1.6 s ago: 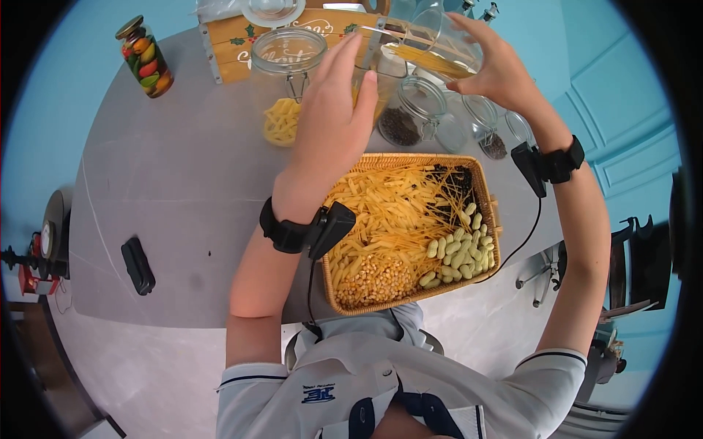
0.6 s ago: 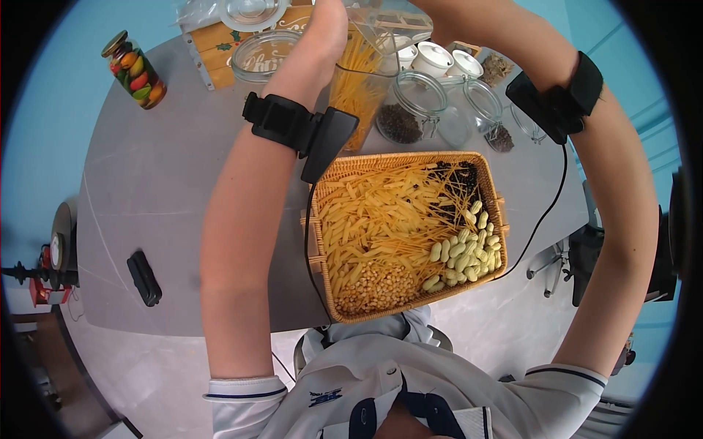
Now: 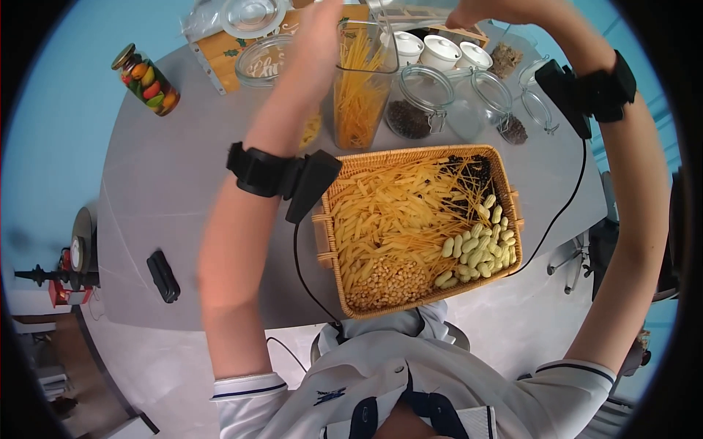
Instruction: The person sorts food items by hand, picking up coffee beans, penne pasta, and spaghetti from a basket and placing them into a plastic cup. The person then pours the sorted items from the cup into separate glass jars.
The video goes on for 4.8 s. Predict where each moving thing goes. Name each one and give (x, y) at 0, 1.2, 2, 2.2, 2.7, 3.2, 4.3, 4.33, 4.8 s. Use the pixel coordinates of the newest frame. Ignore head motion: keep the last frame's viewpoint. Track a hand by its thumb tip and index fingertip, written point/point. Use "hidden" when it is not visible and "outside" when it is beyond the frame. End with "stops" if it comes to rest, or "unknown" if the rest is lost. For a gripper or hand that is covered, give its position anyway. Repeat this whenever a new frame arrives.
clear plastic cup: (415, 11) (543, 80) (555, 148) (546, 190) (550, 231) (538, 235) (537, 241) (537, 241) (537, 246)
tall clear spaghetti container: (360, 86) (268, 124) (160, 216) (163, 198) (165, 169) (169, 143) (201, 131) (203, 130) (211, 127)
left hand: (348, 1)/(346, 2) (232, 119)/(140, 74) (150, 221)/(87, 204) (154, 207)/(93, 194) (155, 179)/(92, 177) (155, 142)/(99, 144) (207, 116)/(146, 115) (209, 115)/(149, 114) (219, 114)/(161, 111)
right hand: (449, 22)/outside (549, 105)/(568, 49) (551, 185)/(560, 133) (555, 213)/(561, 160) (560, 252)/(567, 203) (550, 254)/(554, 202) (547, 259)/(551, 211) (547, 260)/(551, 211) (545, 265)/(550, 218)

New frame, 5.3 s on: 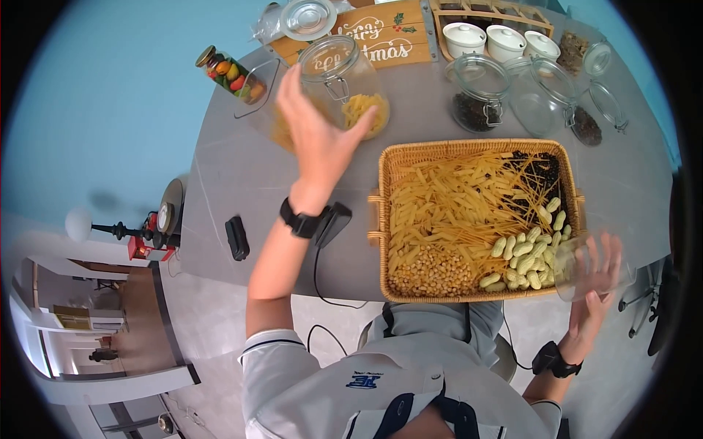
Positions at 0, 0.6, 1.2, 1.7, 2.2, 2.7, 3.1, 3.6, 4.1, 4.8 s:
clear plastic cup: (591, 268) (593, 283) (570, 263) (356, 168) (338, 166) (332, 161) (370, 134) (415, 146) (411, 166) (410, 156)
glass clip-top jar with penne: (346, 88) (370, 82) (384, 76) stops
few spaghetti strands: hidden hidden hidden hidden hidden (453, 169) (457, 157) (476, 139) (430, 161) hidden
left hand: (365, 110)/(282, 71) (395, 80)/(317, 48) (404, 119)/(337, 68) (352, 179)/(329, 115) (370, 184)/(304, 135) (370, 177)/(304, 126) (391, 169)/(353, 89) (432, 191)/(419, 106) (433, 207)/(436, 120) (418, 190)/(415, 110)
right hand: (593, 291)/(611, 237) (593, 310)/(614, 251) (552, 302)/(600, 221) (442, 193)/(438, 146) (462, 166)/(448, 153) (460, 177)/(448, 161) (465, 167)/(462, 154) (493, 148)/(490, 142) (449, 159)/(439, 140) (509, 198)/(502, 165)

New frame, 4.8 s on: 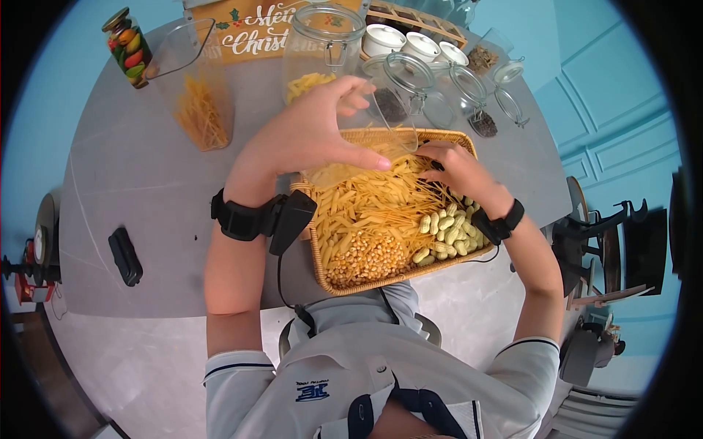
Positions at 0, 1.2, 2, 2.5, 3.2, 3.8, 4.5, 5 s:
clear plastic cup: (365, 134) (361, 137) (364, 127) (359, 124) (355, 124) (373, 139) (358, 128) (352, 102)
few spaghetti strands: (420, 167) (468, 117) (401, 137) hidden hidden hidden hidden hidden
few spaghetti strands: hidden hidden hidden (406, 155) (423, 146) (435, 96) hidden hidden
left hand: (381, 167)/(368, 90) (380, 170)/(370, 99) (375, 158)/(369, 91) (369, 157)/(361, 85) (367, 154)/(355, 87) (385, 172)/(379, 104) (374, 160)/(370, 94) (358, 147)/(358, 57)
right hand: (427, 181)/(419, 151) (473, 106)/(465, 102) (431, 128)/(425, 120) (406, 152)/(400, 141) (424, 135)/(423, 136) (424, 113)/(416, 103) (429, 89)/(415, 80) (350, 188)/(340, 165)

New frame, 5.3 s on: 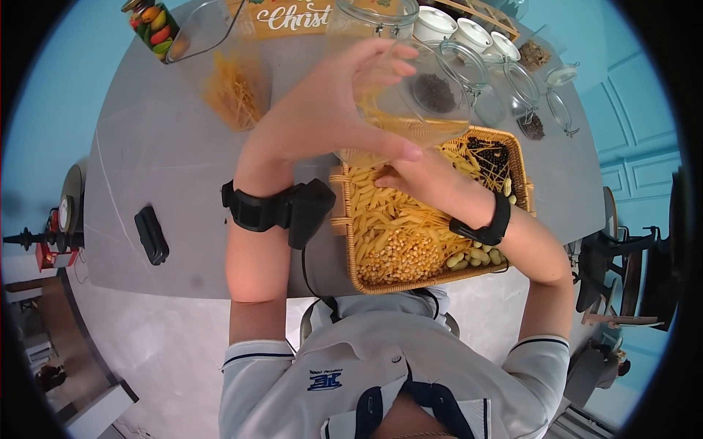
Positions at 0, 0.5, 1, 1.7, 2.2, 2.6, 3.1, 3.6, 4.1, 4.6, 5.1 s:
clear plastic cup: (401, 104) (388, 96) (394, 110) (383, 107) (380, 104) (373, 101) (371, 96) (400, 122) (387, 112) (389, 119) (388, 120)
few spaghetti strands: hidden (390, 159) (482, 90) (407, 119) hidden hidden hidden hidden hidden hidden hidden
few spaghetti strands: hidden hidden hidden hidden hidden hidden (414, 132) (436, 111) (423, 121) hidden hidden
few spaghetti strands: hidden hidden hidden hidden hidden hidden hidden hidden hidden (404, 230) (414, 217)
left hand: (407, 156)/(414, 55) (401, 143)/(401, 48) (408, 155)/(407, 71) (397, 151)/(401, 65) (392, 155)/(401, 56) (387, 153)/(392, 53) (382, 141)/(388, 45) (411, 169)/(425, 81) (415, 146)/(406, 67) (412, 174)/(411, 71) (420, 164)/(408, 69)
right hand: (382, 183)/(383, 170) (390, 162)/(393, 161) (494, 78)/(476, 57) (433, 101)/(423, 89) (375, 152)/(354, 130) (372, 159)/(358, 146) (412, 128)/(411, 120) (442, 118)/(437, 106) (438, 221)/(430, 199) (409, 244)/(400, 227) (420, 227)/(420, 219)

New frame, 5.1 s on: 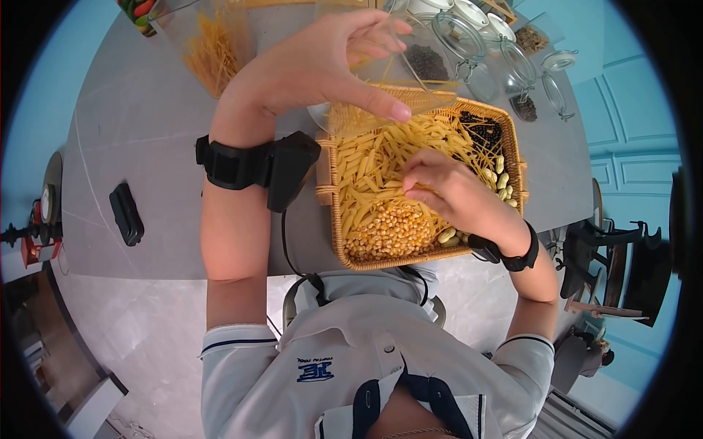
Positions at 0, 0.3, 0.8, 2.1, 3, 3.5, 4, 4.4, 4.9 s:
clear plastic cup: (384, 75) (391, 76) (400, 89) (403, 89) (414, 106) (417, 110) (412, 95) (417, 107) (417, 103)
few spaghetti strands: (406, 187) (518, 115) (505, 44) hidden hidden hidden hidden hidden hidden
small bunch of spaghetti: hidden hidden hidden (433, 181) (530, 87) (529, 72) (538, 117) (551, 91) (445, 102)
left hand: (422, 119)/(407, 27) (402, 121)/(413, 37) (407, 134)/(422, 49) (406, 134)/(423, 48) (421, 144)/(436, 65) (426, 152)/(440, 69) (414, 133)/(425, 51) (420, 151)/(438, 66) (422, 147)/(438, 61)
right hand: (412, 198)/(413, 190) (501, 137)/(493, 123) (518, 51)/(505, 33) (432, 189)/(436, 178) (542, 78)/(526, 74) (556, 61)/(541, 56) (521, 122)/(513, 122) (566, 88)/(550, 77) (509, 92)/(496, 83)

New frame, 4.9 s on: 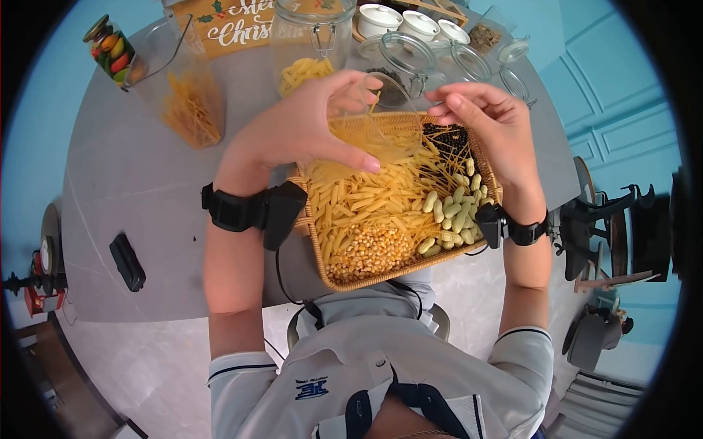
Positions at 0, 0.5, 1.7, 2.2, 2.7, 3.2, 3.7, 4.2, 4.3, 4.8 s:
thick bunch of spaghetti: hidden (440, 187) (440, 191) (441, 183) (457, 132) (507, 59) (428, 68) (384, 124) (376, 129) (378, 126)
left hand: (373, 169)/(380, 85) (370, 165)/(377, 77) (367, 173)/(375, 86) (365, 172)/(375, 86) (367, 167)/(373, 84) (372, 169)/(377, 88) (379, 163)/(379, 85) (383, 166)/(384, 88) (382, 167)/(386, 88) (391, 159)/(382, 82)
right hand: (450, 98)/(437, 92) (448, 197)/(448, 175) (444, 203)/(439, 190) (446, 191)/(444, 180) (451, 124)/(448, 124) (514, 46)/(498, 43) (444, 50)/(426, 49) (406, 120)/(391, 91) (408, 120)/(391, 92) (446, 72)/(428, 64)

